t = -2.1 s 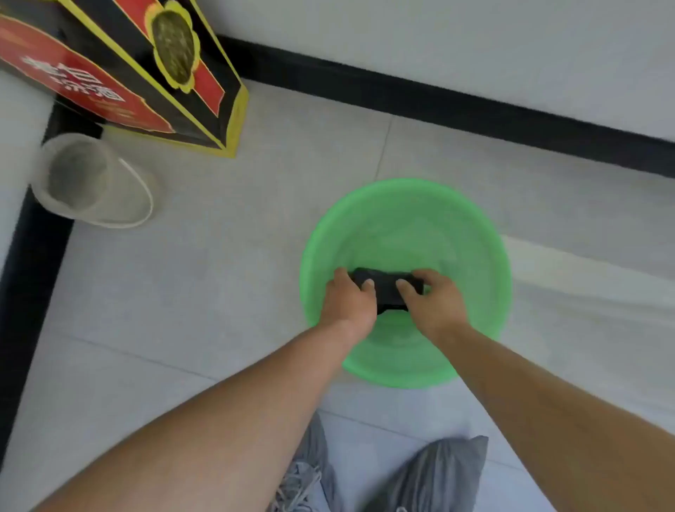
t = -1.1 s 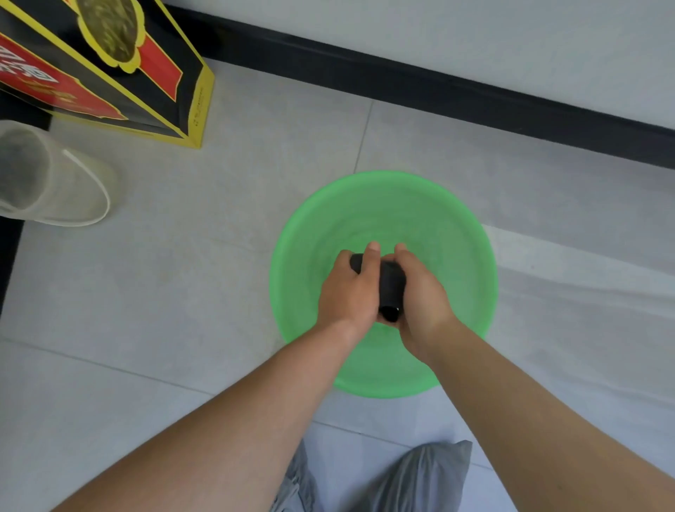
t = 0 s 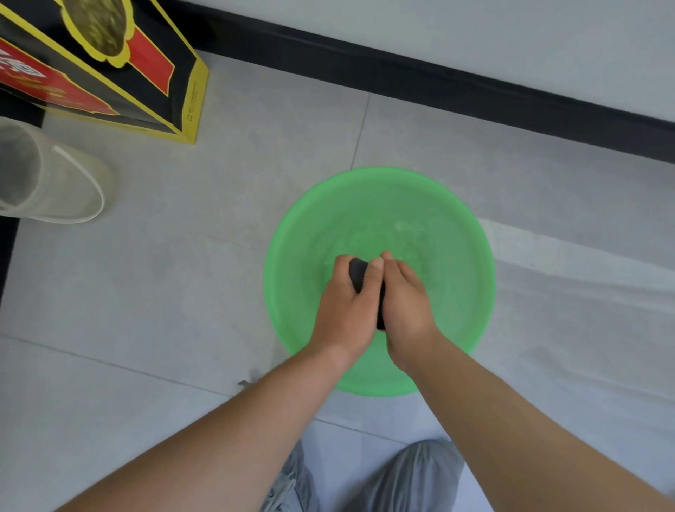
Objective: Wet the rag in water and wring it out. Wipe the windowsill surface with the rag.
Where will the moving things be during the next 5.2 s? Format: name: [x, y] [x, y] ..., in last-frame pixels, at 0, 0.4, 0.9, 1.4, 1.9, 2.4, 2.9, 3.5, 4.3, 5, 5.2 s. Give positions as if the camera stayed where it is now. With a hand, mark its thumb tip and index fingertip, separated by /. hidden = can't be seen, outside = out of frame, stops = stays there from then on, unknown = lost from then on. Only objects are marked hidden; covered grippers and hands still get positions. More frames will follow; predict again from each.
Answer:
dark gray rag: [363, 276] [346, 262] [371, 292] [368, 321] hidden hidden hidden hidden hidden hidden hidden
left hand: [379, 257]/[372, 275] [352, 244]/[361, 272] [368, 254]/[366, 276] [359, 269]/[353, 283] unknown
right hand: [383, 256]/[366, 271] [367, 266]/[365, 276] [376, 253]/[380, 280] [373, 271]/[375, 283] unknown

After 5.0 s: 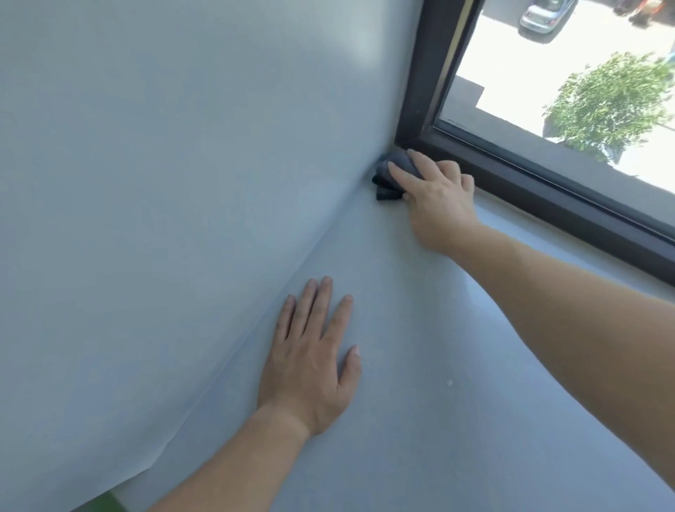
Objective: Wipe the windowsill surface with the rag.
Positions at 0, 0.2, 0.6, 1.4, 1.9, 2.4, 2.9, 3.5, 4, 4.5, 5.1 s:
dark gray rag: [393, 173] [380, 204] [392, 253] [369, 227] [393, 204] [321, 298] [399, 294] [397, 334] [336, 377] [330, 285] [344, 373]
left hand: [351, 349]/[342, 298] [352, 349]/[343, 298] [352, 350]/[343, 298] [351, 350]/[338, 299] [346, 373]/[332, 327] [350, 407]/[331, 352] [351, 407]/[330, 349] [330, 437]/[310, 378] [317, 476]/[296, 411] stops
right hand: [416, 194]/[393, 165] [398, 239]/[378, 201] [417, 285]/[387, 249] [398, 252]/[368, 220] [414, 242]/[390, 198] [354, 325]/[316, 299] [433, 318]/[399, 293] [417, 373]/[397, 331] [365, 404]/[331, 377] [362, 301]/[330, 278] [387, 399]/[343, 373]

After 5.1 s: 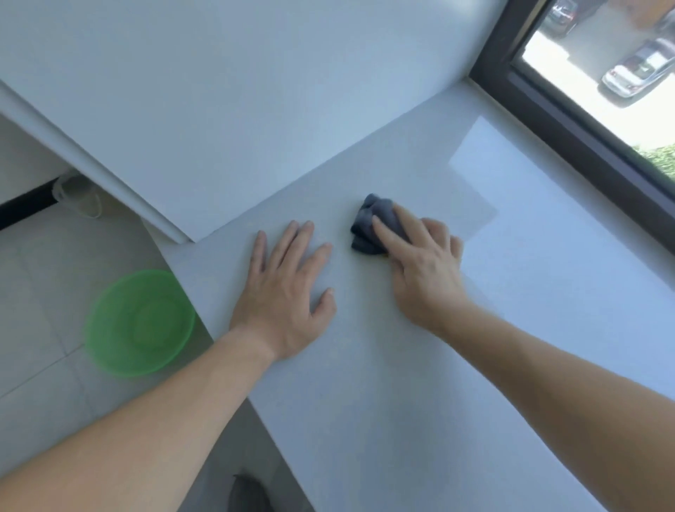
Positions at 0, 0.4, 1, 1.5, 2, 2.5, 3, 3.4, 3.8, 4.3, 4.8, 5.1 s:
dark gray rag: [374, 224] [370, 252] [375, 199] [334, 177] [309, 260] [391, 255] [387, 262] [322, 214] [287, 215] [229, 325] [259, 321] [265, 352]
left hand: [328, 289]/[323, 244] [327, 284]/[321, 243] [310, 342]/[290, 299] [311, 341]/[293, 299] [306, 338]/[291, 305] [296, 344]/[290, 315] [311, 395]/[251, 364] [315, 400]/[264, 368] [317, 404]/[263, 371] [307, 405]/[249, 377] [299, 404]/[248, 375] [305, 437]/[245, 410]
right hand: [403, 257]/[374, 223] [403, 286]/[369, 252] [398, 220]/[377, 189] [354, 212]/[331, 168] [339, 287]/[306, 261] [424, 283]/[392, 254] [418, 292]/[385, 258] [352, 233]/[318, 203] [321, 230]/[284, 203] [265, 322]/[224, 324] [294, 317]/[257, 318] [307, 354]/[262, 354]

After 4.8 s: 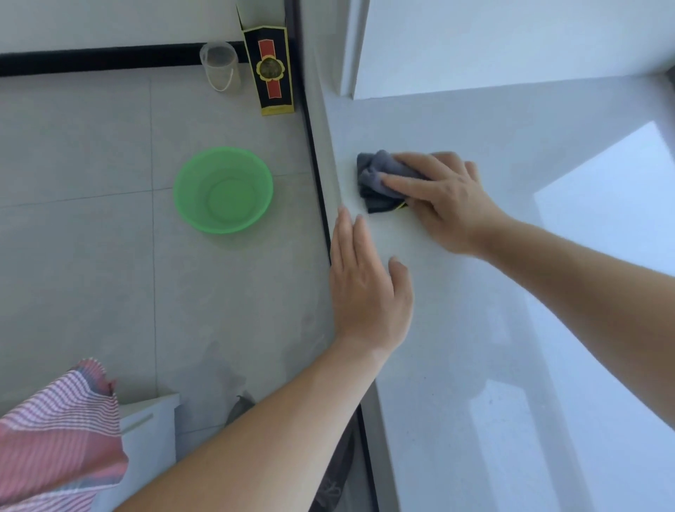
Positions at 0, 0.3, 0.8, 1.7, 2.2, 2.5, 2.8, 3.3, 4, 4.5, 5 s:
dark gray rag: [383, 181] [378, 206] [401, 231] [524, 199] outside outside outside [673, 204] [663, 210] [599, 198] [599, 211]
left hand: [389, 258]/[356, 216] [387, 281]/[341, 242] [379, 284]/[343, 244] [492, 212]/[479, 177] [616, 186]/[620, 166] [596, 200]/[604, 178] [595, 202]/[602, 178] [592, 200]/[601, 176] [567, 170]/[583, 149] [523, 181]/[543, 155] [535, 185]/[556, 156]
right hand: [413, 191]/[382, 177] [411, 225]/[375, 206] [438, 250]/[401, 230] [536, 245]/[530, 198] outside outside outside [644, 236]/[672, 198] [625, 240]/[666, 213] [577, 228]/[605, 199] [575, 250]/[596, 209]

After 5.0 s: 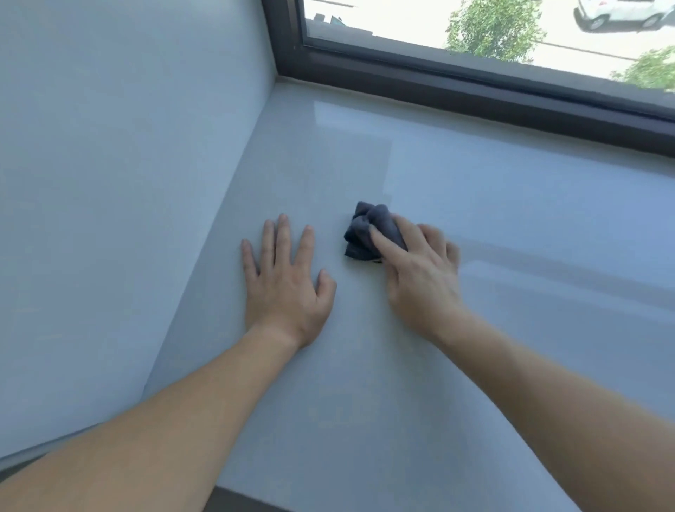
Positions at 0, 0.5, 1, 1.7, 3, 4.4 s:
dark gray rag: [370, 231] [394, 233] [407, 239] [333, 328] [284, 448] [461, 340]
left hand: [321, 270]/[302, 226] [318, 271]/[299, 230] [293, 357]/[287, 304] [284, 351]/[281, 306] [243, 411]/[257, 359] [351, 346]/[342, 312]
right hand: [393, 268]/[368, 233] [421, 266]/[399, 227] [422, 277]/[411, 233] [355, 372]/[332, 330] [307, 494]/[283, 452] [473, 385]/[466, 335]

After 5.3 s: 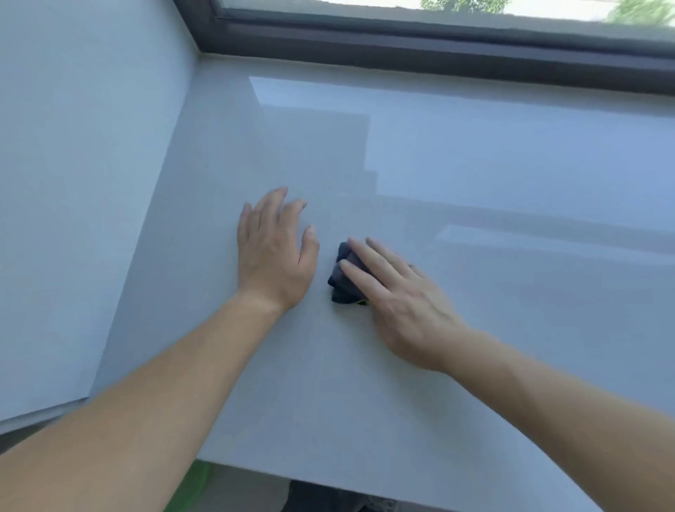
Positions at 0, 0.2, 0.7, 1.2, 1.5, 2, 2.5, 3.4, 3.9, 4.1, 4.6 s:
dark gray rag: [349, 274] [415, 161] [424, 92] [351, 94] [473, 91] [438, 124] [428, 176] [465, 202] [465, 233] [397, 318] [400, 360]
left hand: [306, 228]/[297, 207] [309, 186]/[302, 158] [314, 154]/[311, 122] [316, 154]/[312, 123] [317, 154]/[313, 123] [346, 171]/[340, 149] [369, 222]/[356, 187] [371, 220]/[357, 185] [345, 284]/[332, 241] [340, 326]/[328, 276] [339, 326]/[329, 274]
right hand: [384, 298]/[349, 264] [425, 187]/[414, 154] [422, 114]/[430, 76] [362, 123]/[347, 82] [480, 108]/[478, 73] [448, 149]/[437, 112] [453, 204]/[424, 164] [483, 231]/[466, 188] [477, 264]/[467, 219] [420, 351]/[395, 306] [417, 390]/[399, 348]

